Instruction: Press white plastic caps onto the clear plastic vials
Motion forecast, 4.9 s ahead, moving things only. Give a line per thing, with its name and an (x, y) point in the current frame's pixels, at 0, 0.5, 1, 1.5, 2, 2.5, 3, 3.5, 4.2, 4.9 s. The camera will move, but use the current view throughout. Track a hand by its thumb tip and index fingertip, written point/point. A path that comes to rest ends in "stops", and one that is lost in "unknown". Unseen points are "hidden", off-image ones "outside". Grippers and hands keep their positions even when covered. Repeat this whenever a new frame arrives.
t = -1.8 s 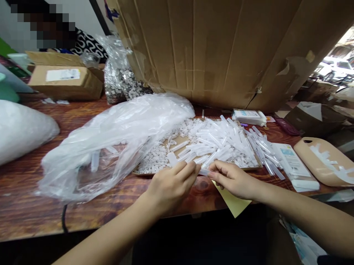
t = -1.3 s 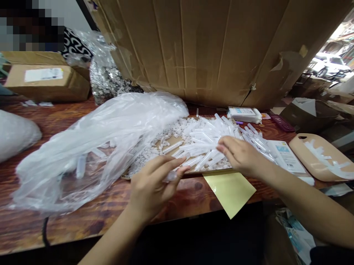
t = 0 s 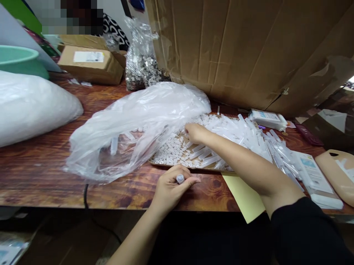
clear plastic vial: (180, 179) (168, 188) (185, 195) (191, 194) (194, 194) (190, 197) (168, 196) (149, 200) (175, 199) (177, 197)
clear plastic vial: hidden (184, 180) (196, 184) (207, 189) (208, 190) (196, 191) (183, 193) (168, 196) (185, 184) (186, 182)
white plastic nozzle tip: hidden hidden (210, 192) (202, 205) (202, 203) (202, 200) (180, 206) (155, 221) (180, 217) (181, 215)
left hand: (198, 177)/(193, 186) (162, 154)/(165, 180) (180, 161)/(181, 187) (173, 156)/(186, 185) (184, 162)/(189, 188) (180, 171)/(191, 196) (149, 167)/(172, 188) (146, 168)/(181, 176) (173, 168)/(196, 174) (179, 165)/(197, 174)
right hand: (185, 137)/(185, 135) (189, 154)/(188, 155) (211, 197)/(210, 196) (202, 212)/(201, 209) (200, 207)/(198, 210) (201, 205)/(206, 213) (196, 164)/(197, 168) (185, 138)/(182, 140) (187, 138)/(184, 140) (184, 141)/(180, 140)

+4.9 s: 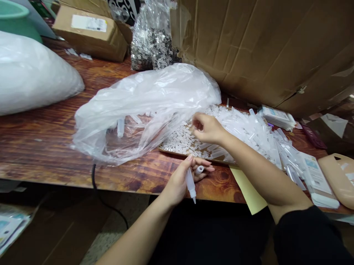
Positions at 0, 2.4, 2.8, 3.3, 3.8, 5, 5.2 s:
clear plastic vial: (190, 184) (189, 189) (211, 157) (235, 142) (236, 145) (245, 131) hidden
clear plastic vial: (200, 170) (200, 168) (201, 161) (226, 143) (227, 147) (217, 132) (208, 130)
white plastic cap: hidden hidden (220, 130) (248, 140) hidden hidden hidden
left hand: (193, 152)/(209, 164) (200, 172)/(210, 166) (223, 161)/(220, 154) (237, 146)/(236, 141) (233, 148)/(230, 145) (231, 131)/(223, 126) (222, 120)/(212, 122)
right hand: (196, 130)/(191, 127) (194, 130)/(198, 128) (219, 130)/(218, 130) (248, 142)/(244, 142) (246, 142)/(242, 148) (247, 133)/(245, 139) (245, 129)/(248, 131)

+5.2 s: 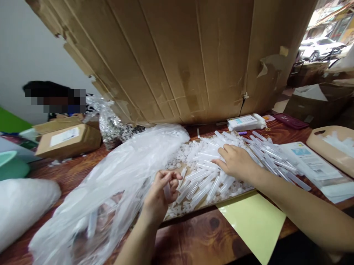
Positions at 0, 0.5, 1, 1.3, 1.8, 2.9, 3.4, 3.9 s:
clear plastic vial: (167, 190) (162, 177) (167, 179) (169, 177) (184, 172) (188, 182) (185, 182) hidden
white plastic cap: hidden hidden hidden (189, 143) (195, 168) (200, 178) (196, 181) hidden
left hand: (175, 174)/(172, 175) (162, 166)/(166, 170) (164, 170)/(167, 166) (166, 177)/(165, 171) (180, 177)/(176, 171) (193, 186)/(186, 180) (189, 185)/(185, 185) (173, 169)/(167, 164)
right hand: (213, 160)/(220, 157) (185, 146)/(186, 141) (182, 150)/(184, 146) (189, 148)/(185, 144) (194, 172)/(193, 169) (192, 175)/(200, 182) (187, 175)/(199, 185) (198, 167)/(198, 159)

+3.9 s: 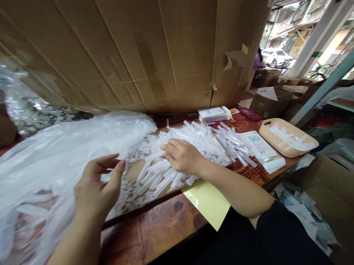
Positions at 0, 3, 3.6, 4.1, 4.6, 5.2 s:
clear plastic vial: hidden hidden hidden (137, 192) (140, 206) (130, 226)
clear plastic vial: hidden hidden hidden (136, 242) (138, 253) outside
white plastic nozzle tip: hidden hidden hidden (147, 194) (144, 205) (132, 225)
left hand: (127, 162)/(121, 157) (74, 192)/(63, 204) (66, 195)/(74, 210) (134, 179)/(141, 185) (131, 199)/(134, 207) (110, 227)/(128, 233)
right hand: (159, 157)/(160, 150) (136, 206)/(129, 208) (154, 187)/(151, 189) (153, 198)/(142, 200) (154, 205)/(141, 213) (136, 226)/(138, 236)

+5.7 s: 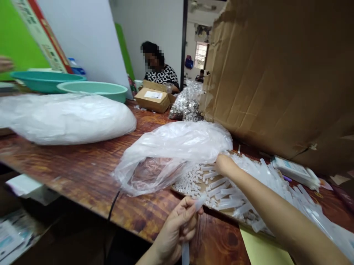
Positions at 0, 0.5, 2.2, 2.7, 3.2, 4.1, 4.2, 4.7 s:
clear plastic vial: (199, 202) (201, 197) (209, 206) (207, 217) (240, 226) hidden hidden hidden
clear plastic vial: (185, 252) (185, 253) (198, 246) hidden hidden (198, 211) (197, 211) (195, 206)
white plastic nozzle tip: (206, 195) (208, 188) hidden hidden hidden hidden hidden hidden
white plastic cap: hidden hidden (222, 199) (236, 212) (252, 226) hidden hidden hidden
left hand: (197, 202)/(194, 205) (199, 200)/(197, 202) (208, 212)/(198, 210) unknown
right hand: (215, 162)/(214, 160) (217, 164)/(214, 160) (213, 209)/(213, 181) (214, 214)/(220, 225) (242, 227)/(244, 235) (211, 171)/(209, 174) (212, 170)/(209, 173) (213, 169)/(212, 170)

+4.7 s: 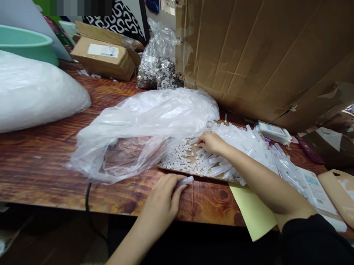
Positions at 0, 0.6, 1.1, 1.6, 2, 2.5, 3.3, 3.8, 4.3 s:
clear plastic vial: (185, 182) (182, 178) (176, 177) (177, 182) (179, 184) (171, 176) (169, 173) (178, 180) (175, 180)
white plastic nozzle tip: hidden hidden (188, 168) (187, 178) (192, 182) (181, 170) (178, 166) hidden hidden
white plastic cap: hidden hidden hidden hidden hidden hidden (184, 162) (188, 175) (189, 173)
left hand: (183, 184)/(186, 181) (182, 180)/(186, 174) (178, 178)/(183, 172) (179, 182)/(185, 179) (180, 185)/(188, 185) (174, 177)/(177, 174) (169, 175)/(168, 177) (175, 181)/(174, 182) (175, 182)/(174, 183)
right hand: (199, 144)/(198, 145) (194, 146)/(191, 147) (189, 168)/(190, 168) (187, 175)/(193, 184) (191, 186)/(201, 187) (185, 155)/(190, 158) (184, 166)/(186, 161) (179, 170)/(191, 181) (180, 178)/(187, 180)

